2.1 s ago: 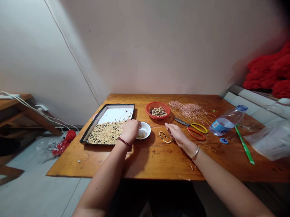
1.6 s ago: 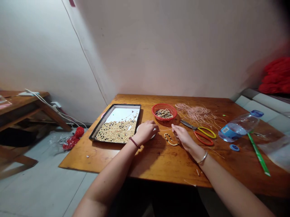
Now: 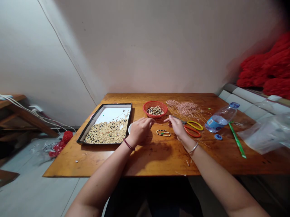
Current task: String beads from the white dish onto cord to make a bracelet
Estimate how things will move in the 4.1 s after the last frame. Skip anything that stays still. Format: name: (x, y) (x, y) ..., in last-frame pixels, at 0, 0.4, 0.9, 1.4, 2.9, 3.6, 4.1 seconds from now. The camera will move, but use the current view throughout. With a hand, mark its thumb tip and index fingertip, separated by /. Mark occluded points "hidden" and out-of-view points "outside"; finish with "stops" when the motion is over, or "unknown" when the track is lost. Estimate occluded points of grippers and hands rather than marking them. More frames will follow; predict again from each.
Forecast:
left hand: (153, 123)/(152, 123) (142, 115)/(143, 115) (154, 122)/(154, 123) (162, 131)/(163, 132) (152, 119)/(150, 120) (158, 130)/(159, 131) (161, 127)/(161, 131)
right hand: (170, 115)/(165, 123) (190, 109)/(181, 113) (173, 115)/(161, 123) unknown

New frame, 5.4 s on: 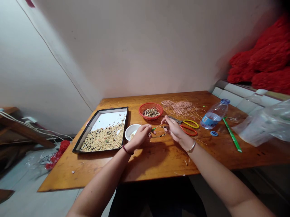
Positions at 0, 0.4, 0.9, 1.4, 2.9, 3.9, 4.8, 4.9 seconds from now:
beaded bracelet cord: (158, 131) (159, 130) (159, 130) (158, 131) (160, 140) (163, 136) (180, 125) (172, 125)
left hand: (152, 126)/(154, 132) (152, 125)/(152, 132) (151, 125)/(152, 132) (152, 125)/(152, 133) (152, 132)/(154, 131) (150, 129)/(149, 130) (143, 124)/(146, 128) (154, 133)/(151, 137)
right hand: (165, 116)/(163, 122) (167, 115)/(166, 122) (168, 114)/(168, 121) (164, 117)/(162, 123) (155, 126)/(155, 131) (160, 122)/(160, 128) (178, 107)/(177, 112) (172, 108)/(170, 113)

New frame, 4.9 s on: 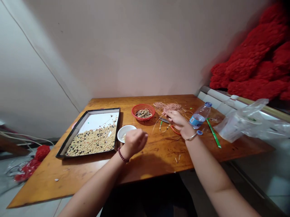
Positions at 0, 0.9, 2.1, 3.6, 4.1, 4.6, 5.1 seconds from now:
beaded bracelet cord: (164, 126) (153, 135) (151, 138) (157, 131) (158, 131) (159, 131) (156, 135)
left hand: (147, 134)/(145, 138) (149, 128)/(151, 127) (151, 130)/(149, 133) (131, 118)/(131, 118) (140, 126)/(140, 126) (141, 126)/(140, 127) (149, 132)/(147, 130)
right hand: (164, 110)/(163, 115) (152, 122)/(151, 127) (150, 124)/(148, 130) (158, 117)/(156, 121) (158, 117)/(156, 122) (157, 117)/(155, 122) (154, 120)/(152, 126)

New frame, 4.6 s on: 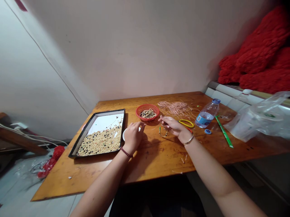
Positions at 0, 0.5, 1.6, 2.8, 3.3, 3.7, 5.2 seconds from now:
beaded bracelet cord: (163, 131) (161, 134) (160, 134) (156, 128) (156, 127) (156, 126) (153, 129)
left hand: (145, 126)/(144, 127) (153, 131)/(152, 130) (155, 131)/(154, 133) (146, 124)/(146, 127) (146, 126)/(145, 128) (146, 125)/(146, 127) (144, 122)/(142, 125)
right hand: (161, 117)/(160, 121) (157, 120)/(156, 125) (158, 121)/(157, 125) (162, 113)/(159, 120) (166, 112)/(163, 120) (166, 111)/(164, 119) (162, 113)/(163, 124)

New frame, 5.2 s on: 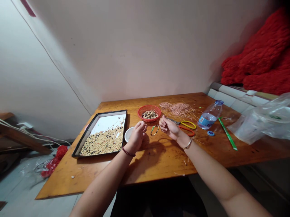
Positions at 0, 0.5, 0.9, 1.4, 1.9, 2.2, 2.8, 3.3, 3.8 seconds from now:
beaded bracelet cord: (155, 130) (154, 130) (157, 126) (145, 133) (146, 135) stops
left hand: (146, 123)/(144, 125) (145, 122)/(145, 125) (144, 122)/(143, 125) (139, 120)/(140, 122) (140, 120)/(140, 122) (140, 120)/(141, 123) (144, 122)/(144, 125) stops
right hand: (164, 114)/(165, 125) (163, 116)/(159, 123) (172, 109)/(168, 112) (176, 107)/(172, 111) (152, 132)/(151, 132) (151, 137)/(147, 137) (152, 137)/(155, 138) stops

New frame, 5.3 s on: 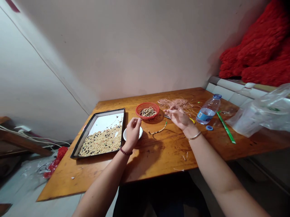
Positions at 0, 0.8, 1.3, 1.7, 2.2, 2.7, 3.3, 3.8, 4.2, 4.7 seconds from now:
beaded bracelet cord: (158, 130) (160, 137) (160, 138) (157, 135) (155, 135) (157, 135) (157, 135) (158, 135) stops
left hand: (141, 119)/(142, 123) (153, 129)/(153, 130) (156, 130)/(155, 133) (148, 124)/(148, 126) (150, 125)/(149, 129) (146, 124)/(146, 123) (151, 127)/(151, 125) (150, 126)/(150, 124) (156, 132)/(155, 132) (156, 132)/(152, 128)
right hand: (169, 111)/(172, 109) (157, 119)/(155, 120) (157, 120)/(157, 124) (151, 125)/(152, 128) (148, 130)/(149, 133) (151, 122)/(151, 128) (152, 121)/(154, 127) (152, 121)/(152, 127) (151, 123)/(150, 127) (150, 124)/(151, 128)

